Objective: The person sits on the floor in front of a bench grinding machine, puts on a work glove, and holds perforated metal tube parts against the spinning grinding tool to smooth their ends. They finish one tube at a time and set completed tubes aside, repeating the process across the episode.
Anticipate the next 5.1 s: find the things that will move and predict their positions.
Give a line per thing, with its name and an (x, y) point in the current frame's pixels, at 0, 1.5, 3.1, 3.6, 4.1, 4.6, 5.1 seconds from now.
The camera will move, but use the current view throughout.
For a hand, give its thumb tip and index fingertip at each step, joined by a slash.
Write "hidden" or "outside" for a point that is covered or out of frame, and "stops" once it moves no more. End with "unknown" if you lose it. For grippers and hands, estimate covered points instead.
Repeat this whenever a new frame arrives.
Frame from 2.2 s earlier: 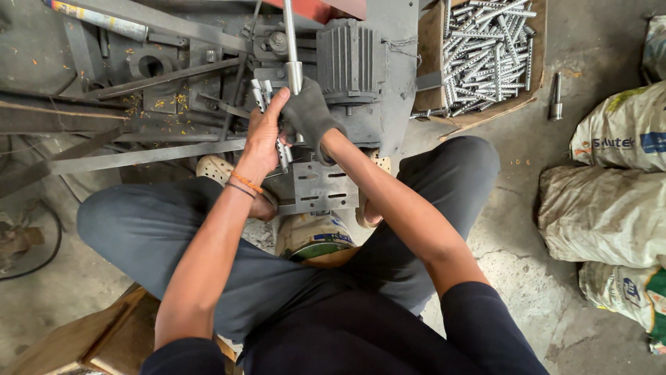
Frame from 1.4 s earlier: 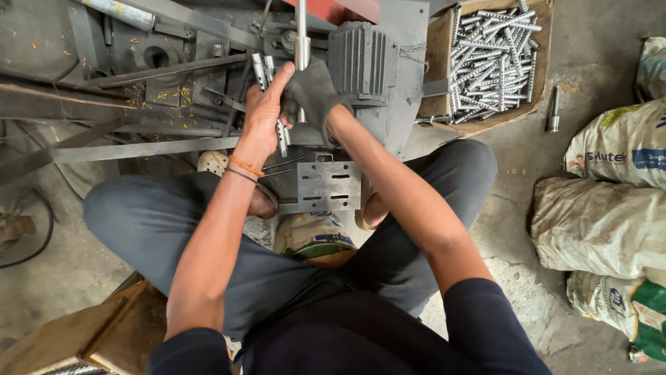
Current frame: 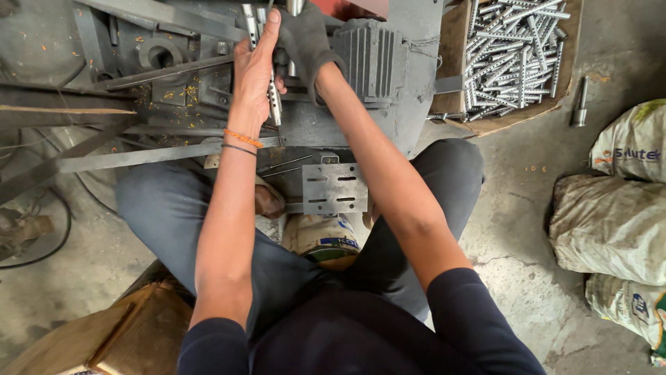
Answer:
steel mandrel rod with handle: (295, 10) (307, 77) (377, 146) (321, 188) (336, 186) (328, 115) (313, 87)
bunch of perforated metal tubes: (265, 63) (284, 143) (193, 116) (212, 119) (231, 121) (249, 123) (246, 107)
left hand: (273, 16)/(271, 43) (290, 104)/(294, 120) (168, 95)/(164, 86) unknown
right hand: (268, 8)/(273, 20) (283, 91)/(285, 99) (356, 167)/(357, 169) (336, 224)/(346, 211) (339, 211)/(348, 196) (310, 143)/(316, 123) (296, 109)/(305, 102)

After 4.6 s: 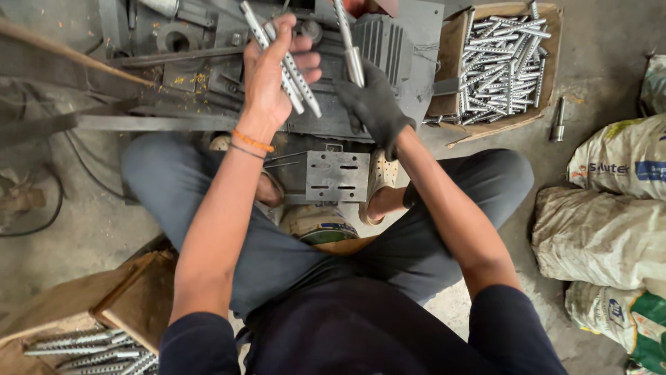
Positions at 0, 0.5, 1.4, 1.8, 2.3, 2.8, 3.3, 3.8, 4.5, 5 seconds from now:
steel mandrel rod with handle: (354, 63) (338, 45) (331, 47) (331, 48) (325, 50) (321, 53) (319, 49) (318, 31) (328, 3) outside
bunch of perforated metal tubes: (283, 63) (276, 57) (285, 64) (307, 83) (302, 79) (296, 81) (294, 79) (292, 60) (299, 33) (296, 16)
left hand: (286, 28)/(292, 21) (269, 16)/(278, 31) (308, 43)/(308, 50) (319, 64)/(328, 70) (319, 70)/(325, 73) (311, 71)/(317, 77) (306, 68)/(310, 71) (305, 46)/(310, 51) (313, 17)/(314, 26) outside/(309, 7)
right hand: (336, 87)/(342, 72) (321, 64)/(329, 60) (312, 64)/(316, 63) (311, 68)/(320, 68) (308, 73)/(320, 68) (304, 73)/(316, 70) (302, 66)/(312, 64) (301, 41)/(310, 40) (306, 5)/(313, 7) outside

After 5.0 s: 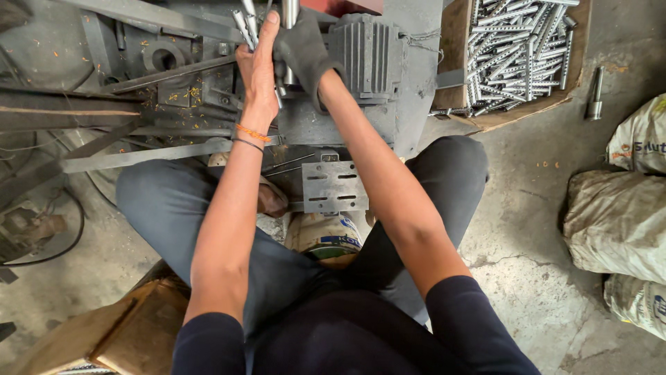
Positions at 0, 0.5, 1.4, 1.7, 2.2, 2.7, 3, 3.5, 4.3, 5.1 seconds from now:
steel mandrel rod with handle: (289, 15) (283, 4) outside outside outside (262, 23) (279, 66) (287, 74) (327, 163) (299, 162)
bunch of perforated metal tubes: (259, 48) (251, 43) (242, 39) (243, 38) (241, 42) (232, 83) (247, 122) (234, 113) (152, 114) (224, 130)
left hand: (271, 20)/(274, 34) (261, 12)/(260, 39) (273, 26)/(263, 17) (275, 26)/(264, 16) (271, 27)/(260, 20) (257, 69)/(248, 62) (270, 109)/(262, 99) (257, 104)/(258, 106) (129, 86)/(128, 97) (250, 104)/(248, 117)
right hand: (261, 15)/(270, 24) outside/(258, 8) outside/(249, 17) outside/(253, 17) outside/(249, 19) (238, 43)/(238, 62) (254, 102)/(254, 103) (275, 101)/(284, 109) (330, 201)/(340, 199) (292, 192)/(309, 191)

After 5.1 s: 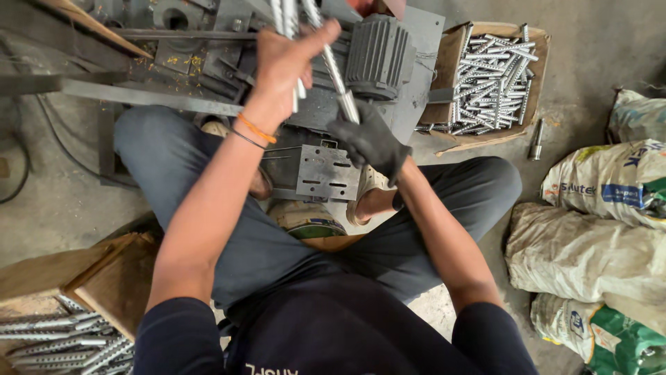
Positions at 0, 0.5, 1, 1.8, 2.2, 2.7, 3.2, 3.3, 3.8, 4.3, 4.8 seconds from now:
steel mandrel rod with handle: (344, 98) (339, 45) (330, 36) outside outside outside outside outside outside outside (347, 45)
bunch of perforated metal tubes: (289, 47) (310, 76) (295, 70) (285, 21) (297, 7) outside outside outside outside (288, 29) (306, 86)
left hand: (325, 24)/(312, 42) (327, 44)/(329, 71) (317, 47)/(313, 59) outside/(291, 25) outside/(307, 2) outside outside outside outside outside/(297, 22) (320, 57)/(321, 78)
right hand: (331, 126)/(346, 129) (316, 60)/(321, 66) (306, 58)/(309, 65) outside/(303, 11) outside outside outside outside outside outside (326, 55)/(323, 69)

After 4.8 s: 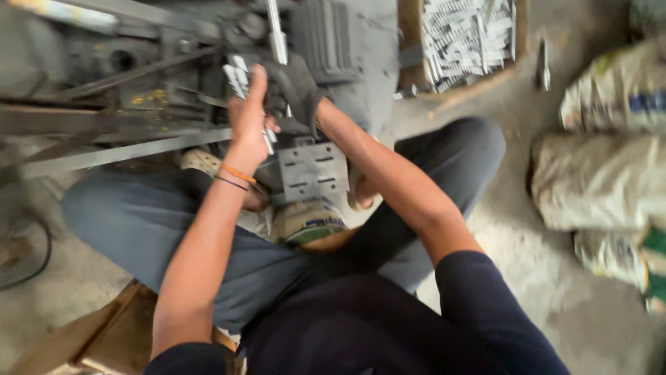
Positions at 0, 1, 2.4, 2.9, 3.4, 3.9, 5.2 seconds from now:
steel mandrel rod with handle: (279, 46) (295, 116) (252, 39) (259, 43) (254, 36) (246, 23) outside
bunch of perforated metal tubes: (251, 102) (141, 55) (241, 82) (245, 88) (240, 82) (232, 71) (220, 24)
left hand: (253, 69)/(265, 88) (100, 24)/(132, 35) (247, 55)/(266, 59) (246, 56)/(267, 58) (240, 51)/(259, 54) (231, 36)/(250, 40) outside
right hand: (260, 64)/(263, 79) (299, 155)/(307, 147) (242, 61)/(244, 55) (244, 65)/(251, 61) (238, 58)/(243, 55) (230, 41)/(234, 40) outside

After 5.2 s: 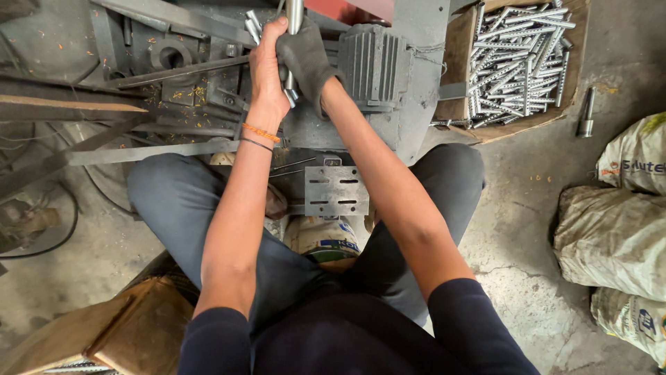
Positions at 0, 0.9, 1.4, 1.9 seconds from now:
steel mandrel rod with handle: (295, 18) (283, 28) (287, 27) (289, 15)
bunch of perforated metal tubes: (270, 59) (257, 38) stops
left hand: (278, 21)/(292, 27) (258, 4)/(266, 45) stops
right hand: (270, 23)/(270, 25) outside/(265, 20) outside/(265, 18) outside/(260, 14)

